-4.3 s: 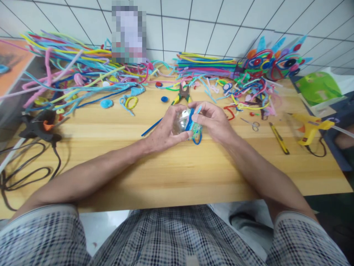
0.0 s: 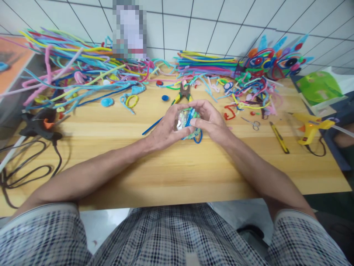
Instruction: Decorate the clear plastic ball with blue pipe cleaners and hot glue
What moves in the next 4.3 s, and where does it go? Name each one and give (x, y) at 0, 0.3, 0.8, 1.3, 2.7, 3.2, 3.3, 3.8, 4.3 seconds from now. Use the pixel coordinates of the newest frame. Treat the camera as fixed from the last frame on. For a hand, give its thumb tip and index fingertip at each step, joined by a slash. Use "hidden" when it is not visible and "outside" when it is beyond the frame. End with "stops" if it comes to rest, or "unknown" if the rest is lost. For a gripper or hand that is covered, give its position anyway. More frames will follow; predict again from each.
clear plastic ball with blue pipe cleaner bands: (188, 122) (186, 119) (179, 103) (188, 123) (184, 126) (188, 126) (188, 126) (184, 122) (184, 122)
yellow hot glue gun: (311, 126) (311, 126) (311, 126) (311, 126) hidden hidden (322, 114) (272, 99) (226, 104)
right hand: (188, 122)/(188, 107) (196, 111)/(194, 102) (202, 109)/(200, 100) (268, 89)/(266, 88) unknown

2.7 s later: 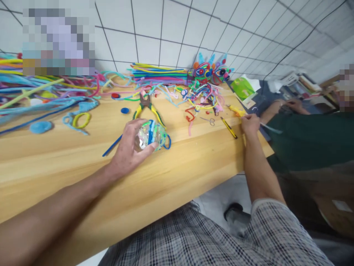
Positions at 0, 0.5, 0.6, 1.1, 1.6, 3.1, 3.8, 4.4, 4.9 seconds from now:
yellow hot glue gun: hidden hidden (248, 107) (212, 103) (182, 110) (183, 116) stops

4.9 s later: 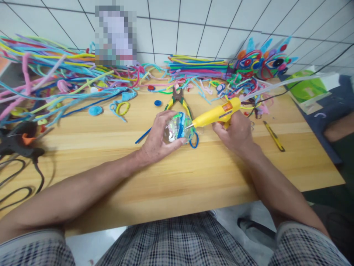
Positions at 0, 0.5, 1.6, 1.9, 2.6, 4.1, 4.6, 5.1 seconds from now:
yellow hot glue gun: (220, 113) (323, 77) (304, 119) stops
small metal scissors: (251, 124) (251, 124) (244, 121) (243, 120) (200, 128) (194, 135) stops
right hand: (213, 121)/(217, 115) (300, 93)/(298, 93) (246, 122)/(244, 122) (246, 122)/(244, 125) (200, 130)/(197, 135) (194, 135)/(193, 138) stops

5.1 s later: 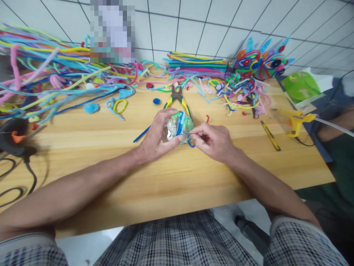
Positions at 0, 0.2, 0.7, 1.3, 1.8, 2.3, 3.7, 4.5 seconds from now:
small metal scissors: (191, 134) (192, 132) (235, 112) (283, 111) (263, 110) (198, 134) (193, 136) (192, 134)
bent red pipe cleaner: (207, 118) (207, 118) (215, 128) (224, 132) (224, 136) (200, 139) hidden hidden
left hand: (183, 138)/(179, 113) (182, 137)/(180, 115) (181, 136)/(180, 115) (183, 138)/(181, 116) (183, 138)/(181, 115) (183, 137)/(180, 115) (187, 146)/(181, 113) (185, 141)/(182, 114)
right hand: (193, 134)/(192, 138) (195, 132)/(195, 134) (230, 103)/(237, 107) (275, 103)/(276, 113) (264, 97)/(263, 107) (197, 135)/(196, 135) (193, 135)/(191, 138) (192, 134)/(190, 137)

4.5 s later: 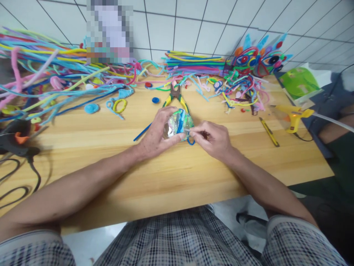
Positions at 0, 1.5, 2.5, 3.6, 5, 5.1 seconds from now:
small metal scissors: (191, 132) (189, 132) (189, 133) (221, 113) (224, 108) (225, 107)
right hand: (191, 132)/(189, 135) (190, 134)/(188, 134) (190, 134)/(187, 136) (215, 104)/(218, 105) (221, 98)/(220, 104) (222, 98)/(220, 104)

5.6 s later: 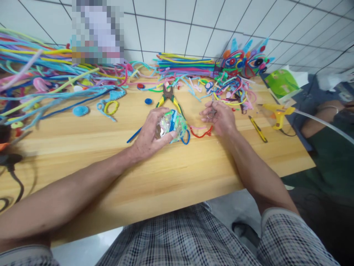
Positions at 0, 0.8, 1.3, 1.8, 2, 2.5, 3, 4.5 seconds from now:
clear plastic ball with blue pipe cleaner bands: (172, 126) (173, 126) (172, 127) (172, 126) (172, 126) (153, 101) (163, 86) (170, 104)
small metal scissors: (213, 109) (207, 111) (207, 107) (204, 107) (204, 106) (204, 106) (207, 105) (200, 112)
bent red pipe cleaner: (202, 134) (202, 134) (202, 134) (202, 134) (202, 134) (202, 134) (200, 132) (201, 120)
left hand: (175, 135)/(171, 112) (175, 134)/(171, 112) (174, 134)/(171, 112) (176, 135)/(173, 112) (175, 135)/(173, 112) (150, 105)/(136, 79) (160, 86)/(151, 65) (175, 110)/(169, 92)
right hand: (208, 98)/(208, 105) (207, 100)/(205, 108) (204, 105)/(202, 109) (203, 109)/(200, 112) (202, 109)/(200, 111) (203, 107)/(198, 110) (206, 105)/(201, 109) (200, 107)/(202, 113)

